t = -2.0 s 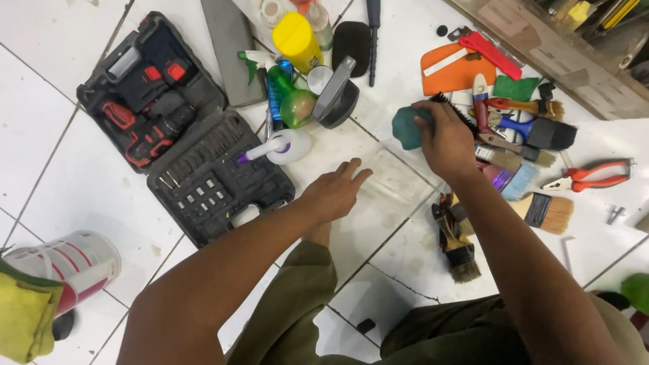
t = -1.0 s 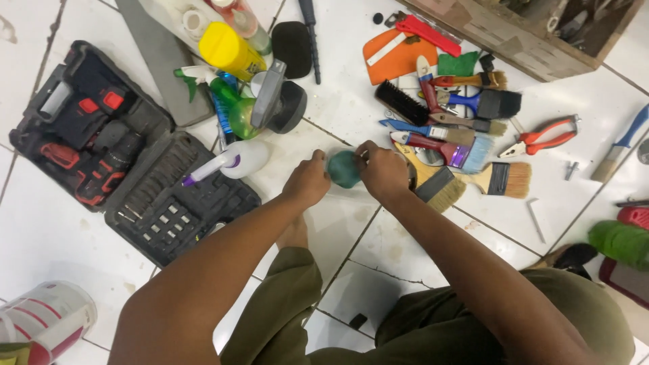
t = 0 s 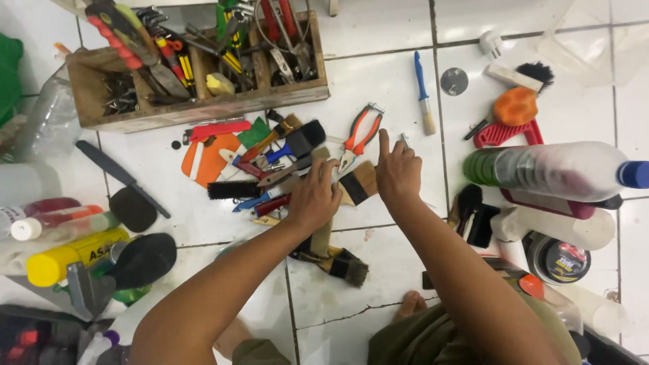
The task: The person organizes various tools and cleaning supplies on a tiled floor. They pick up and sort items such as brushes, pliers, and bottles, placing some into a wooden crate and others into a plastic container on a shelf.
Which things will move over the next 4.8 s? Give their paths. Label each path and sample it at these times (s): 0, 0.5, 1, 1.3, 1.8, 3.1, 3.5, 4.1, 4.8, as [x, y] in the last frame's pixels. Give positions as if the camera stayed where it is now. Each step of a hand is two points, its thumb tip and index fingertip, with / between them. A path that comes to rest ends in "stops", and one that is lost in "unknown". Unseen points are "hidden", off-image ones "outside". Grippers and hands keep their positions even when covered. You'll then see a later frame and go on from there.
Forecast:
left hand: [333, 187]/[338, 166] [269, 212]/[270, 193] [224, 242]/[224, 225] [239, 271]/[250, 254] [231, 280]/[245, 260] [251, 279]/[252, 254] [236, 251]/[239, 231] [241, 221]/[246, 207] [271, 186]/[269, 178]
right hand: [377, 170]/[385, 132] [320, 184]/[321, 158] [296, 188]/[275, 169] [274, 204]/[259, 195] [278, 203]/[268, 193] [264, 221]/[253, 204] [283, 243]/[259, 208] [306, 203]/[295, 178] [324, 170]/[321, 160]

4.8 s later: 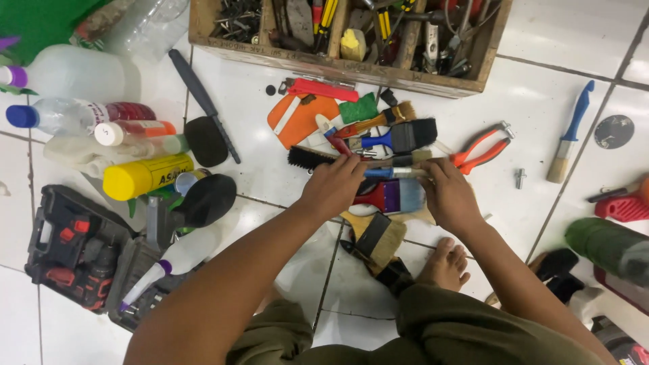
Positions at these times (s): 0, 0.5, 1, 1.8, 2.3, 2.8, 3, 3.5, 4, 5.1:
bunch of small paintbrushes: [387, 144] [388, 143] [381, 133] [357, 117] [367, 117] [327, 174] [296, 173] [270, 121] [254, 96] [373, 129]
red paintbrush with white tip: [336, 139] [336, 139] [336, 139] [336, 139] [336, 139] [336, 139] [336, 139] [336, 139] [337, 161] [387, 135]
left hand: [361, 178]/[362, 167] [371, 170]/[373, 168] [370, 144]/[369, 135] [363, 141]/[350, 100] [362, 131]/[360, 106] [391, 223]/[388, 186] [346, 204]/[323, 220] [299, 136]/[283, 156] [268, 122]/[269, 112] [391, 139]/[397, 110]
right hand: [421, 180]/[422, 168] [395, 175]/[394, 162] [385, 158]/[387, 128] [369, 131]/[369, 104] [380, 131]/[383, 110] [328, 216]/[336, 208] [299, 228]/[299, 201] [290, 183]/[289, 128] [344, 180]/[354, 163] [379, 147]/[376, 110]

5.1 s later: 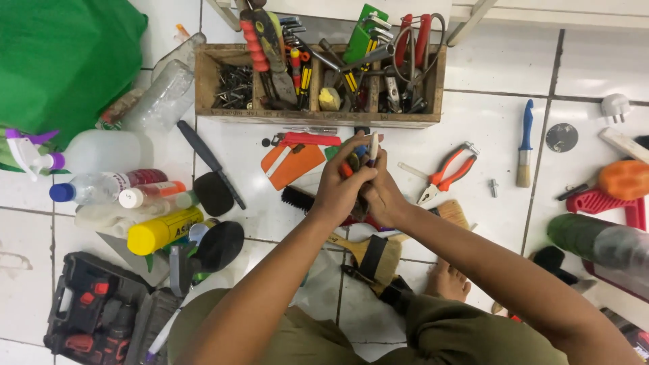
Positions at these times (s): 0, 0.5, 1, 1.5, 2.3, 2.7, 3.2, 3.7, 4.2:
bunch of small paintbrushes: [359, 164] [374, 176] [434, 87] [413, 146] [408, 187] [385, 188] [379, 187] [372, 176] [355, 162]
red paintbrush with white tip: [371, 167] [383, 173] [455, 80] [428, 133] hidden hidden hidden [381, 165] [338, 164]
left hand: [374, 170]/[375, 146] [404, 198]/[377, 167] [398, 181]/[379, 152] [422, 197]/[389, 118] [382, 223]/[378, 172] [360, 206]/[360, 165] [375, 192]/[355, 160] [382, 200]/[356, 177] [291, 312]/[292, 300]
right hand: [366, 178]/[359, 149] [347, 207]/[355, 171] [408, 97]/[412, 79] [379, 152]/[393, 127] [370, 178]/[380, 179] [362, 180]/[368, 174] [365, 161]/[364, 173] [351, 170]/[367, 164] [316, 194]/[314, 158]

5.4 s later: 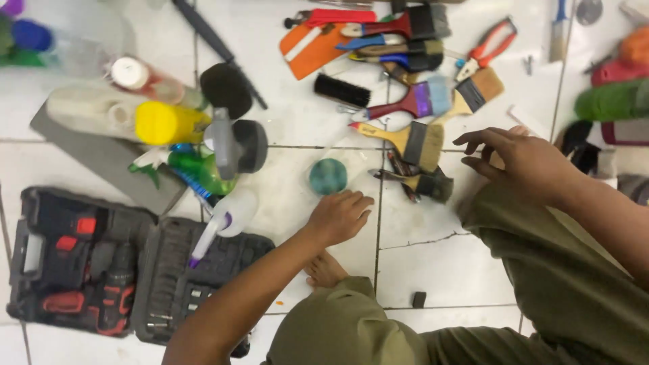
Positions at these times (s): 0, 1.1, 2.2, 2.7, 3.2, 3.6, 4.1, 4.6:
purple paintbrush with blue bristles: [418, 100] [418, 100] [418, 100] [418, 100] [418, 100] [432, 99] [422, 100] [416, 106]
wooden paintbrush with red tip: [411, 142] [414, 141] [408, 152] [402, 169] [437, 178] [437, 156] [431, 166] [431, 166]
wooden paintbrush with black tip: [420, 184] [434, 167] [448, 165] [447, 176] [470, 161] [456, 159] stops
left hand: [368, 210]/[371, 201] [383, 157]/[415, 127] [417, 150]/[422, 145] [413, 149]/[416, 144] [458, 154]/[453, 154] [432, 117]/[447, 107] [408, 134]/[434, 110] [400, 134]/[415, 93]
right hand: [468, 164]/[462, 145] [455, 187]/[449, 151] [436, 189]/[455, 147] [451, 197]/[462, 169] [466, 179]/[483, 161] [451, 179]/[471, 158] [500, 120]/[529, 99] [477, 117]/[492, 93]

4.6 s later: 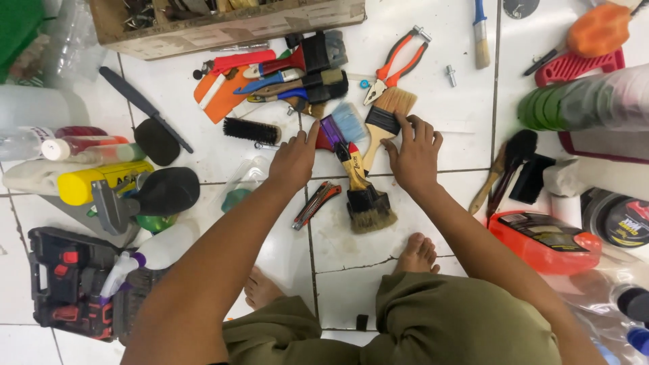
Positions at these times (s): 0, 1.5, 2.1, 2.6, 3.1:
purple paintbrush with blue bristles: [333, 130] [324, 88] [323, 85] [311, 92] [304, 101]
left hand: [305, 164]/[316, 122] [295, 86]/[295, 71] [290, 106]/[290, 80] [270, 113]/[276, 91] [266, 121]/[264, 102]
right hand: [385, 139]/[398, 113] [335, 120]/[316, 86] [342, 109]/[314, 76] [327, 103]/[299, 74] [317, 112]/[309, 80]

